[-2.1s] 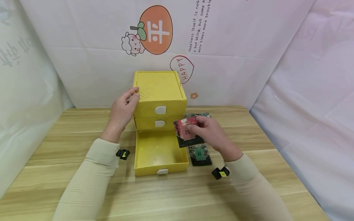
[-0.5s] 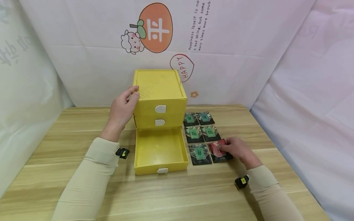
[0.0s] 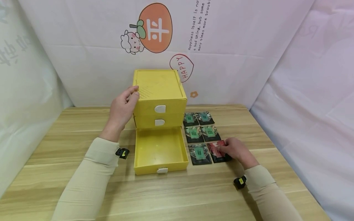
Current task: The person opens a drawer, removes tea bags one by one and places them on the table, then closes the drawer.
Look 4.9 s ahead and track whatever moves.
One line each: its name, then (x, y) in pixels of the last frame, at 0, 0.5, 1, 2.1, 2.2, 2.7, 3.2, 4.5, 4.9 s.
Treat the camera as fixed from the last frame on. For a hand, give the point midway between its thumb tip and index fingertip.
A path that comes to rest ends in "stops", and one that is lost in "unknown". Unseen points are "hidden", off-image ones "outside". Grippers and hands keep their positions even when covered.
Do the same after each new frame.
right hand: (224, 150) (225, 152) (225, 152) (226, 147) (226, 144) (219, 134) (209, 132) (165, 158) (161, 170)

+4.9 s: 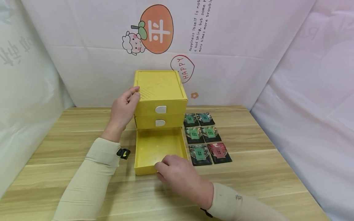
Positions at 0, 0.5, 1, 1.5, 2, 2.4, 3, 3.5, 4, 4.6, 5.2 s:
yellow plastic drawer with white handle: (161, 152) (161, 152) (161, 152) (161, 152) (161, 151) (161, 151) (161, 148) (161, 144) (161, 141) (160, 138) hidden
right hand: (161, 170) (163, 170) (166, 166) (166, 165) (169, 169) (170, 169) (170, 164) (168, 155) (168, 150) (166, 142) unknown

